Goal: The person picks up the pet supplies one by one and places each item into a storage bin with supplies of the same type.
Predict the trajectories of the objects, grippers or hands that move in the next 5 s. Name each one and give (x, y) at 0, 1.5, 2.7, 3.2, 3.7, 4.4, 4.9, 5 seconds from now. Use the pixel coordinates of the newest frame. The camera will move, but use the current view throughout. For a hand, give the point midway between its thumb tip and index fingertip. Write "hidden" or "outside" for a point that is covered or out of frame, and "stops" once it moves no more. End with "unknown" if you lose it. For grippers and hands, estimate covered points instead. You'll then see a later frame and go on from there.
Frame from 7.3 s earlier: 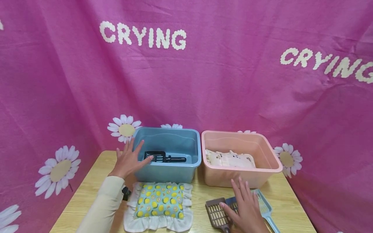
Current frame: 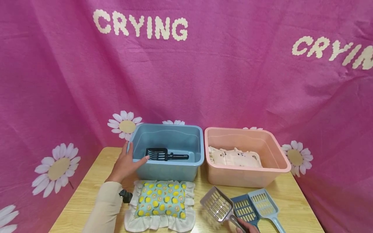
brown litter scoop: (222, 208) (222, 198) (223, 189) (221, 183) (219, 177) (214, 166) (213, 158) (212, 157)
right hand: (238, 217) (239, 206) (239, 199) (237, 193) (236, 186) (231, 174) (230, 166) (229, 164)

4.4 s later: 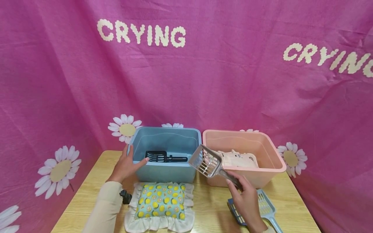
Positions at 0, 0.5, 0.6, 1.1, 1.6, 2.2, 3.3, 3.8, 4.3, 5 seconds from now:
brown litter scoop: (212, 166) (211, 158) (210, 157) (201, 151) (191, 147) (187, 144) (180, 142) (178, 141) (173, 142) (170, 148)
right hand: (228, 173) (227, 165) (226, 164) (217, 157) (208, 152) (202, 147) (194, 145) (191, 144) (187, 144) (184, 146)

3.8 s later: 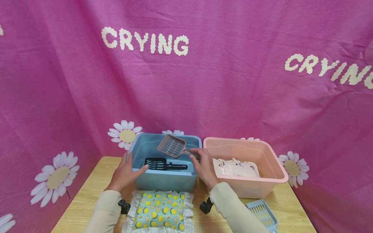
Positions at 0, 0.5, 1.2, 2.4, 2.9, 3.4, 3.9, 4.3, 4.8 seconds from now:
brown litter scoop: (178, 148) (173, 149) (170, 155) (169, 163) hidden hidden hidden hidden hidden
right hand: (192, 152) (187, 151) (184, 153) (182, 157) (181, 157) (181, 156) (180, 155) (182, 154) (184, 158)

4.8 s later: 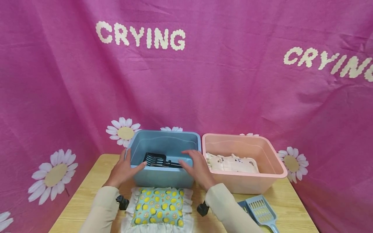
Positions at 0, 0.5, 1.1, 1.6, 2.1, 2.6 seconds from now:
right hand: (182, 155) (186, 164) (206, 173) (225, 180) (232, 186) (241, 197)

